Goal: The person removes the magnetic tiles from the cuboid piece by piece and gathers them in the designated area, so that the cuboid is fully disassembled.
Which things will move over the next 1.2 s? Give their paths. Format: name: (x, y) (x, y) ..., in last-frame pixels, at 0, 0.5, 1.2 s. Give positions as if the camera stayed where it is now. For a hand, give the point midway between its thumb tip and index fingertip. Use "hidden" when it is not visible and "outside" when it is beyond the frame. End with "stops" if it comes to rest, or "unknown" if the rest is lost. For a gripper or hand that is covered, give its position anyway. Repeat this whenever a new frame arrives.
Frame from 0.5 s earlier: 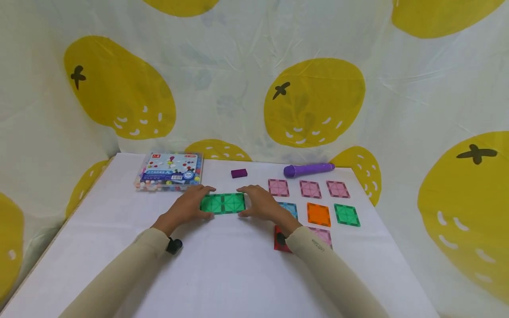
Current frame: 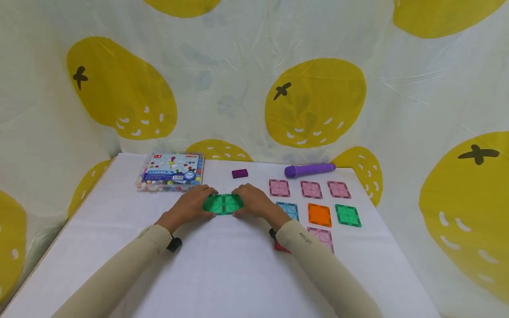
green square magnetic tile: (213, 204) (219, 206) (244, 225)
green square magnetic tile: (234, 204) (245, 205) (332, 229)
left hand: (221, 206) (227, 208) (253, 228)
right hand: (237, 205) (248, 206) (335, 232)

